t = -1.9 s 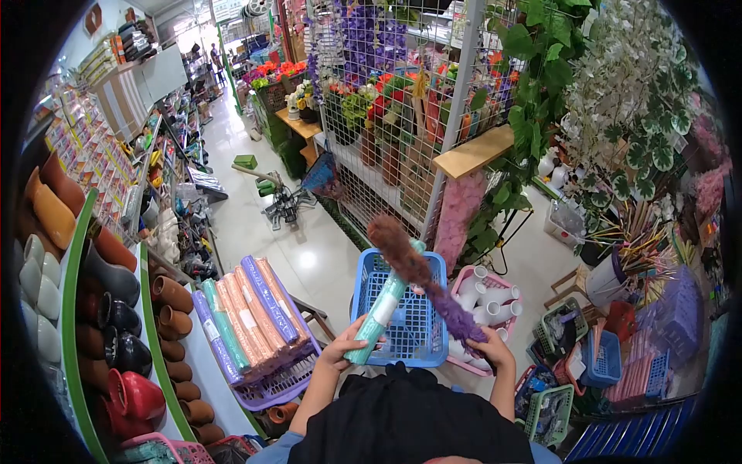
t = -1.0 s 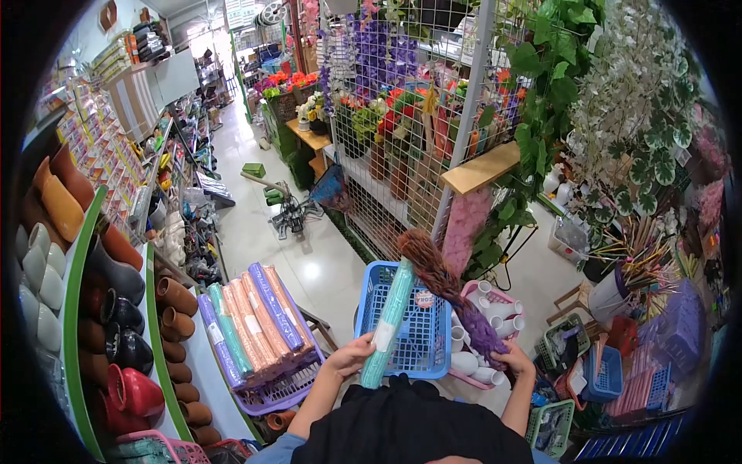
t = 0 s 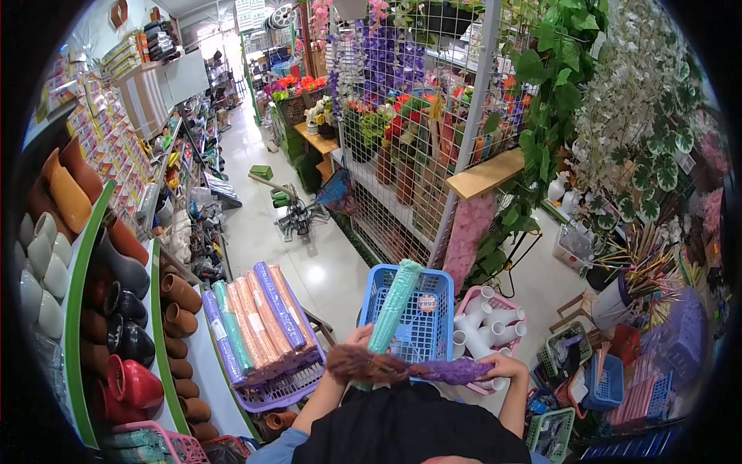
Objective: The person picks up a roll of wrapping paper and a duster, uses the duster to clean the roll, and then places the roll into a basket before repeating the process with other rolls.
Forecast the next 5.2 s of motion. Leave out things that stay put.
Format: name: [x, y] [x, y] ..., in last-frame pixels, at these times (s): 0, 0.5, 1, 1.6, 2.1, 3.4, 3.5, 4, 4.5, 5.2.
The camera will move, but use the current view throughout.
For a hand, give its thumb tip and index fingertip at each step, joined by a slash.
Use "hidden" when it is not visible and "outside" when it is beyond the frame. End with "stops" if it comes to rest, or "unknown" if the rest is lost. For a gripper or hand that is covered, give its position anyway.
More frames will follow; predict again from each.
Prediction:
brown and purple feather duster: [408, 370] [430, 299] [421, 324] [414, 328] [407, 335] hidden hidden hidden hidden hidden
teal wrapping paper roll: [388, 316] [376, 327] [377, 318] [358, 328] [342, 336] outside outside hidden outside outside
left hand: [371, 328]/[387, 334] [365, 314]/[387, 320] [370, 307]/[392, 314] [346, 317]/[368, 321] [335, 330]/[350, 335] unknown
right hand: [478, 379]/[472, 369] [475, 352]/[473, 342] [476, 360]/[474, 354] [444, 361]/[446, 349] [433, 357]/[436, 341] outside outside unknown

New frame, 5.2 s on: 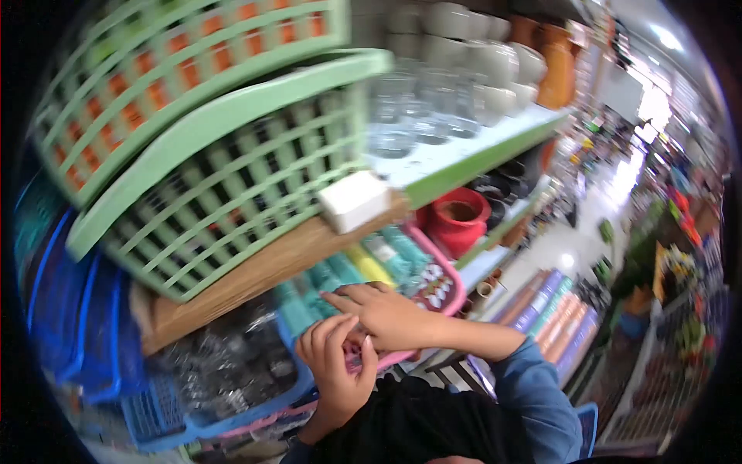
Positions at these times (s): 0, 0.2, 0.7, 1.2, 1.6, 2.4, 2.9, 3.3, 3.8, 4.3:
brown and purple feather duster: hidden hidden [539, 461] [539, 461] [539, 461] [542, 460] outside outside outside outside
teal wrapping paper roll: [550, 307] [550, 307] [550, 307] [565, 328] [595, 421] [576, 459] [590, 445] [591, 443] [593, 443] [601, 448]
left hand: [365, 343]/[352, 321] [448, 346]/[452, 328] [513, 337]/[520, 322] [512, 344]/[520, 327] [563, 385]/[588, 357] [553, 448]/[552, 442] [573, 431]/[569, 433] [570, 432]/[569, 431] [574, 438]/[576, 437] [577, 440]/[596, 442]
right hand: [354, 338]/[330, 294] [432, 325]/[431, 289] [523, 337]/[538, 343] [554, 359]/[551, 359] [597, 462]/[598, 457] outside outside outside outside outside

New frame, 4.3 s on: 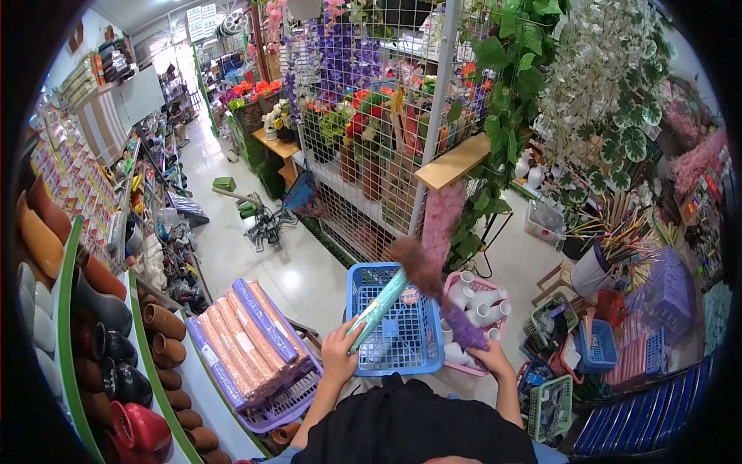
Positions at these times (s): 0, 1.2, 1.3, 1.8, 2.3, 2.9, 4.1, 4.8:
brown and purple feather duster: [441, 298] [432, 305] [429, 302] [425, 312] [404, 356] [408, 345] [409, 372] [449, 287]
teal wrapping paper roll: [378, 307] [369, 309] [372, 313] [366, 314] [377, 323] [370, 324] [375, 321] [386, 327]
left hand: [355, 346]/[363, 323] [357, 344]/[349, 329] [355, 346]/[352, 334] [353, 365]/[357, 335] [353, 373]/[366, 341] [354, 363]/[369, 349] [348, 333]/[377, 338] [388, 359]/[373, 344]
right hand: [469, 353]/[470, 345] [459, 355]/[458, 347] [457, 355]/[457, 344] [469, 356]/[469, 350] [466, 376]/[461, 369] [464, 366]/[459, 356] [472, 370]/[463, 362] [467, 330]/[467, 325]

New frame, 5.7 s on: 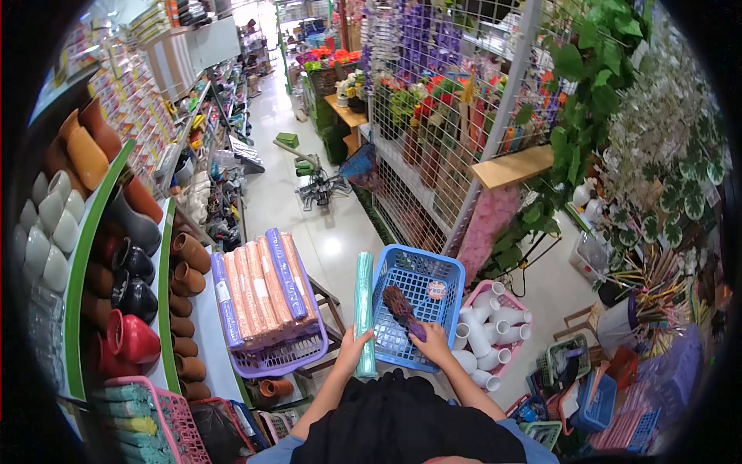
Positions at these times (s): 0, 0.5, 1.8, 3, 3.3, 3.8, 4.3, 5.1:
teal wrapping paper roll: [364, 313] [247, 318] [157, 459] outside [138, 449] [138, 449] hidden hidden
purple wrapping paper roll: [225, 299] [225, 299] [225, 299] [225, 299] [225, 299] [225, 299] [250, 315] [367, 307]
left hand: [371, 331]/[369, 328] [262, 341]/[261, 335] outside outside [153, 448]/[134, 437] [218, 354]/[213, 344] [241, 337]/[222, 314] [344, 351]/[335, 342]
right hand: [410, 339]/[421, 324] [275, 365]/[273, 345] outside/[137, 463] outside/[129, 461] [144, 433]/[124, 420] [225, 346]/[240, 326] [279, 332]/[279, 321] [432, 355]/[447, 345]

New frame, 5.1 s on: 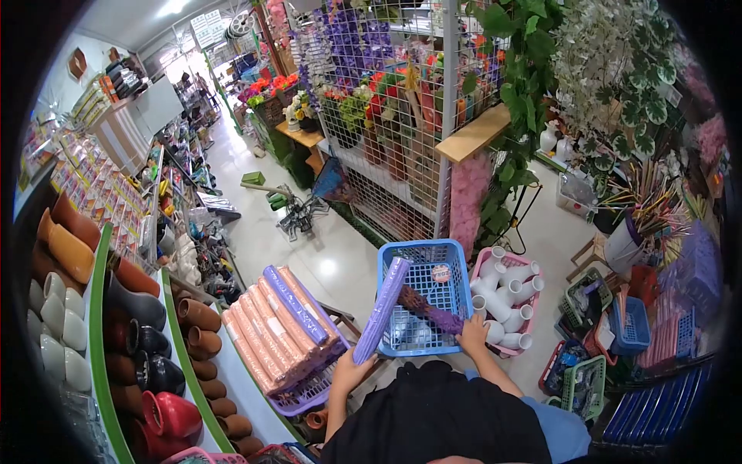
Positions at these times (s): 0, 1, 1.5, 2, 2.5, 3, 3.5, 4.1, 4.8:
brown and purple feather duster: [429, 311] [432, 339] [443, 317] [451, 290] [467, 267] [452, 283] [460, 272] [440, 301] [465, 264]
purple wrapping paper roll: [381, 310] [412, 291] [411, 291] [400, 293] [406, 292] [407, 304] [411, 305] [413, 306] [410, 314]
left hand: [375, 358]/[364, 353] [408, 348]/[402, 330] [384, 343]/[379, 320] [377, 340]/[370, 320] [392, 341]/[379, 322] [406, 353]/[400, 332] [408, 357]/[399, 323] [389, 350]/[401, 328] [402, 363]/[406, 336]
right hand: [458, 335]/[468, 321] [499, 350]/[497, 346] [504, 346]/[502, 342] [497, 338]/[494, 333] [497, 328]/[495, 322] [500, 329]/[497, 323] [504, 321]/[502, 316] [503, 330]/[500, 326] [509, 315]/[507, 311]

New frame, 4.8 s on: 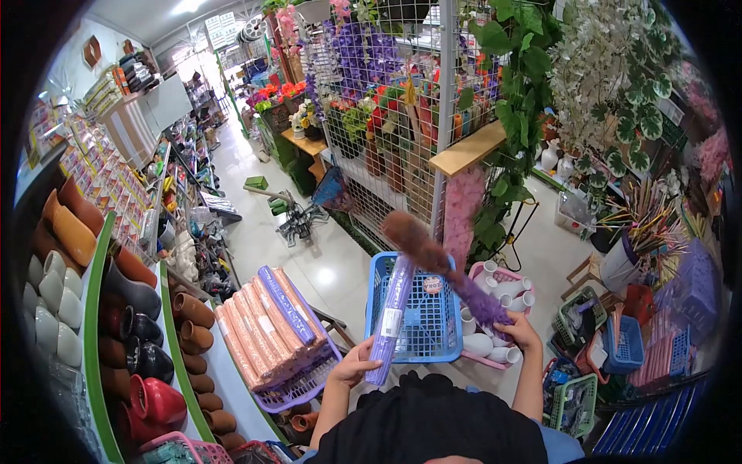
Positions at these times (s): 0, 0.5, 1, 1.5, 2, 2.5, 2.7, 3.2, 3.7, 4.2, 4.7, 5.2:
brown and purple feather duster: [451, 274] [421, 288] [415, 336] [428, 306] [416, 319] stops
purple wrapping paper roll: [391, 317] [374, 331] [379, 329] [369, 328] [371, 316] [285, 329] [235, 373] outside outside outside outside outside
left hand: [382, 365]/[389, 340] [367, 369]/[375, 340] [360, 361]/[373, 345] [363, 345]/[383, 334] [377, 332]/[385, 326] [307, 341]/[303, 333] [262, 379]/[255, 371] outside outside outside outside [210, 453]/[197, 447]
right hand: [493, 326]/[491, 322] [476, 331]/[473, 326] [481, 351]/[478, 347] [456, 337]/[458, 329] [434, 333]/[439, 318] [318, 360]/[314, 344] [279, 396]/[269, 380] outside outside outside outside [196, 404]/[190, 397]

